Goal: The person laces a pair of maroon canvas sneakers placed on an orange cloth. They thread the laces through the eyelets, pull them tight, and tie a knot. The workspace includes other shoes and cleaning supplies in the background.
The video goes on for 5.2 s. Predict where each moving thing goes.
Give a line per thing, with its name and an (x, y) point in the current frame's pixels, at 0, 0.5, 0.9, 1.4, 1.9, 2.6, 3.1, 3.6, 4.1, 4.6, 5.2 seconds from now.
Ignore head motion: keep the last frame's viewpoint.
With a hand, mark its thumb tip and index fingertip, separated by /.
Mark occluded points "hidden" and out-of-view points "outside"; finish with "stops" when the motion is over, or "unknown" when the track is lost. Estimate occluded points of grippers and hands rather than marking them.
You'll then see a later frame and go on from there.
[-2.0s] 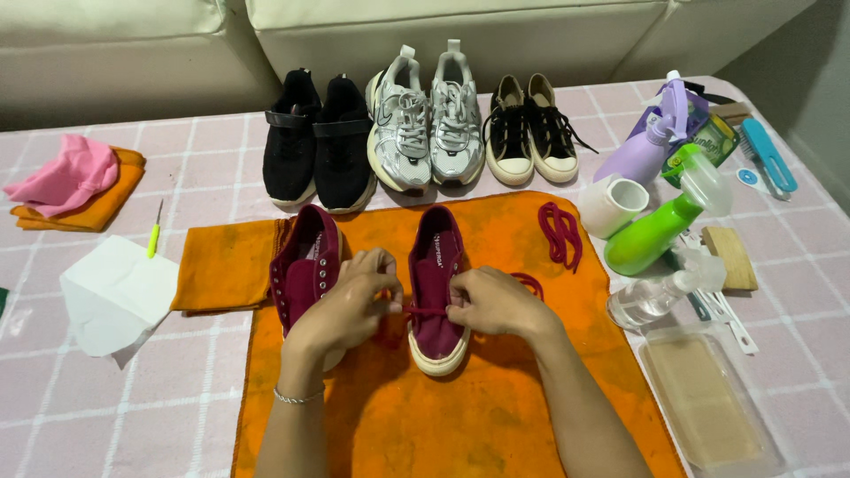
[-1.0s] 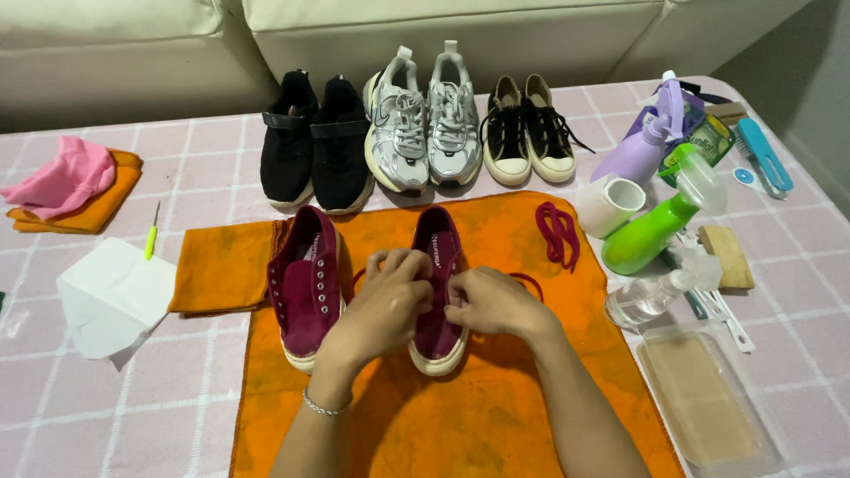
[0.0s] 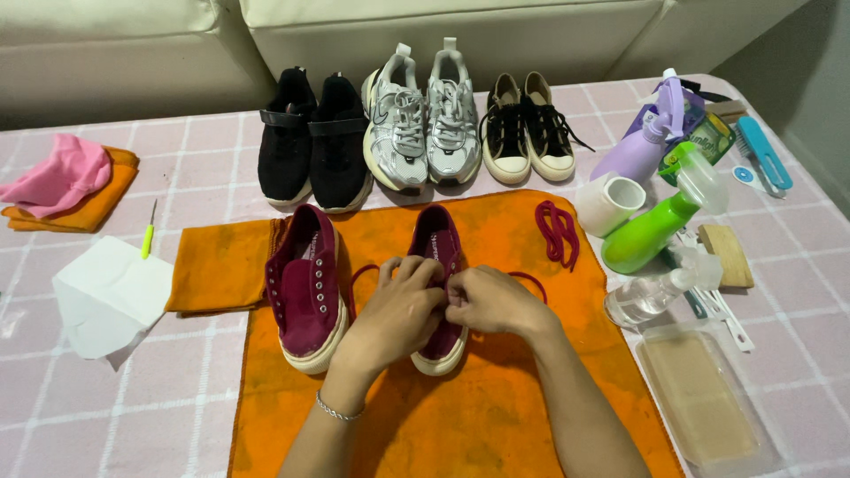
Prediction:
red shoelace: (364, 272) (425, 308) (387, 310) (366, 276) (361, 275) (421, 307) (366, 289) (401, 314) (384, 305) (376, 298) (395, 321)
left hand: (437, 314)/(436, 310) (411, 307)/(414, 305) (357, 291)/(352, 295) (439, 315)/(437, 312) (416, 314)/(422, 309) (416, 315)/(415, 307) (435, 318)/(435, 315) (385, 308)/(386, 309) (351, 291)/(344, 297) (304, 275)/(301, 278) (397, 316)/(411, 300)

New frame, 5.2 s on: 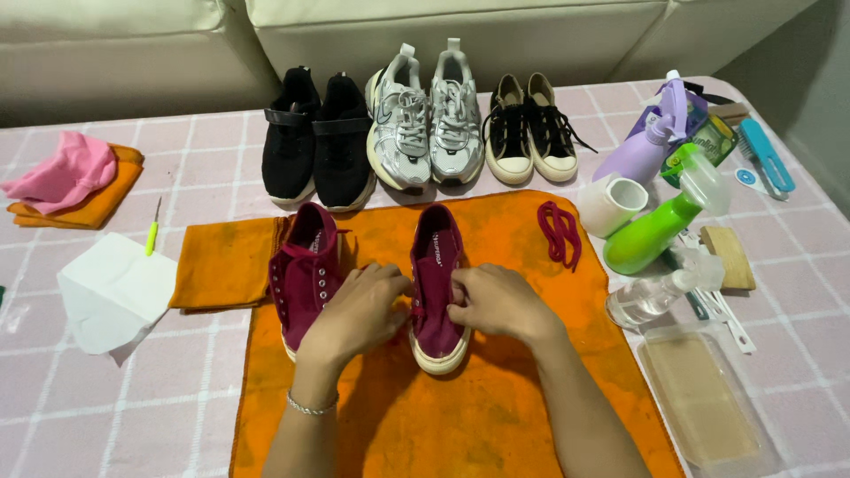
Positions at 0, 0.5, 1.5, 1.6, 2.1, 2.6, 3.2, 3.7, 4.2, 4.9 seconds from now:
red shoelace: (396, 325) (396, 325) (396, 325) (396, 325) (409, 277) (456, 278) (411, 278) (427, 275) (449, 278) (415, 274)
left hand: (399, 314)/(413, 299) (416, 307)/(413, 308) (426, 324)/(399, 329) (427, 325)/(405, 326) (408, 335)/(404, 322) (410, 329)/(406, 329) (403, 330)/(403, 327) (415, 326)/(406, 325) (412, 325)/(403, 333) (409, 332)/(405, 326)
right hand: (449, 316)/(466, 312) (430, 325)/(435, 308) (480, 272)/(474, 249) (451, 305)/(443, 292) (431, 319)/(431, 314) (501, 270)/(507, 274) (428, 322)/(429, 314) (454, 298)/(453, 298) (489, 261)/(489, 263) (429, 316)/(430, 309)

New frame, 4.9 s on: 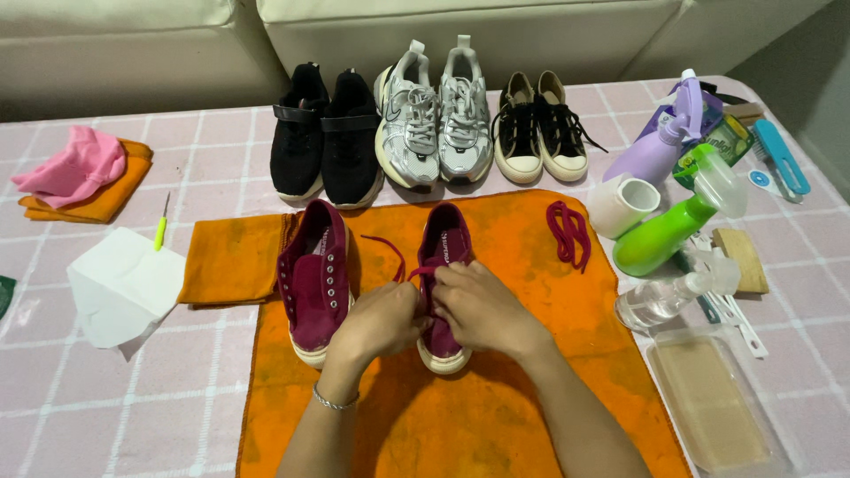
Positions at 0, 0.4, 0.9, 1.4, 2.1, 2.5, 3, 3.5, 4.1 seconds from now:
red shoelace: (425, 272) (470, 279) (428, 272) (450, 274) (494, 277) (439, 272) (458, 276) (501, 283) (459, 276)
right hand: (438, 315)/(439, 308) (504, 277)/(511, 279) (432, 317)/(436, 308) (478, 291)/(480, 288) (436, 316)/(438, 306) (452, 301)/(456, 300) (478, 271)/(479, 256) (431, 316)/(435, 308) (484, 281)/(493, 283)

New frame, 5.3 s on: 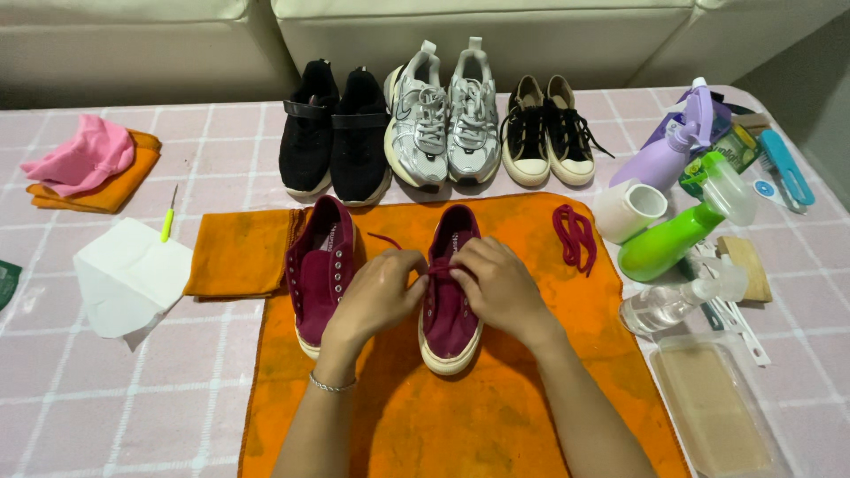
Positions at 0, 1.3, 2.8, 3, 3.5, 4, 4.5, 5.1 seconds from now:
maroon canvas sneaker: (450, 289) (415, 271) (406, 290) stops
red shoelace: (441, 270) (555, 278) (540, 316) (530, 321) (545, 309) (470, 285) (468, 283) (511, 280)
left hand: (422, 284)/(426, 278) (385, 252)/(381, 267) (391, 243)/(388, 242) (369, 235)/(365, 235) (432, 244)/(437, 242) (437, 237)/(447, 234) (404, 212)/(418, 217) (357, 188)/(358, 189)
right hand: (453, 273)/(451, 269) (630, 219)/(625, 220) (608, 198)/(603, 204) (591, 211)/(587, 211) (444, 254)/(441, 235) (450, 235)/(448, 250) (448, 251)/(444, 263) (546, 302)/(546, 323)

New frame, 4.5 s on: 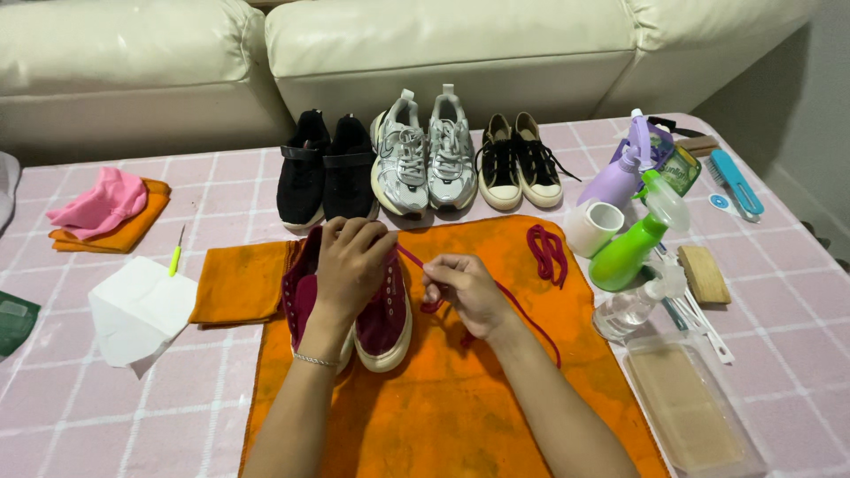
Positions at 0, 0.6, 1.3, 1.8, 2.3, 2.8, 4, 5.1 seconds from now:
red shoelace: (445, 295) (481, 290) (475, 338) (470, 341) (470, 342) (471, 343) (473, 341) (472, 333)
left hand: (385, 234)/(398, 238) (346, 217)/(347, 219) (413, 261)/(406, 269) (440, 259)/(444, 260) (414, 251)/(420, 259) (452, 262)/(455, 267) (449, 265)/(455, 266) (440, 248)/(450, 257)
right hand: (426, 268)/(424, 278) (507, 303)/(508, 322) (423, 268)/(422, 259) (433, 267)/(430, 268) (437, 284)/(435, 298) (446, 274)/(441, 287) (446, 276)/(439, 287) (447, 263)/(442, 270)

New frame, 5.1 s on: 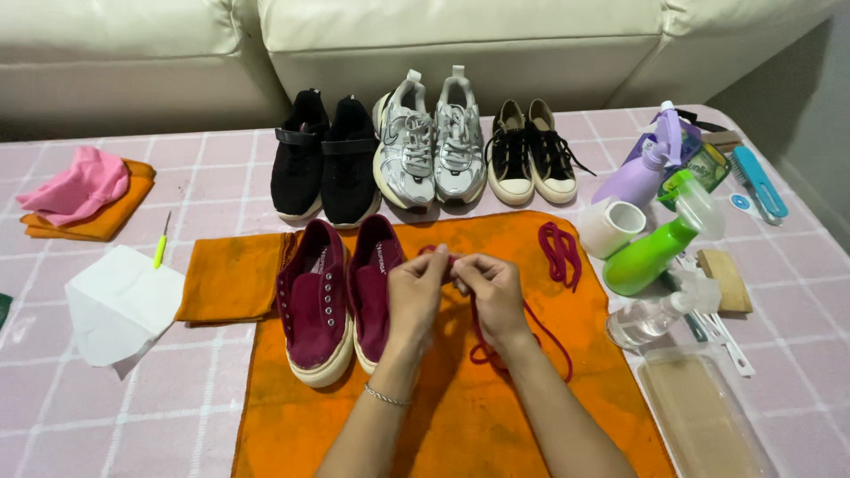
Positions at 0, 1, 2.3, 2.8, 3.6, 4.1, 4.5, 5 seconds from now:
red shoelace: (481, 343) (484, 344) (521, 327) (523, 328) (525, 329) stops
left hand: (449, 249)/(459, 259) (439, 244)/(448, 248) (423, 244)/(439, 244) (440, 244)/(455, 245) (452, 245)/(470, 254) (425, 235)/(446, 241) (433, 240)/(448, 245) (460, 247)/(470, 257)
right hand: (455, 264)/(450, 272) (445, 272)/(441, 283) (439, 276)/(435, 287) (448, 271)/(443, 284) (452, 267)/(450, 279) (447, 274)/(441, 284) (446, 274)/(440, 284) (455, 269)/(450, 279)

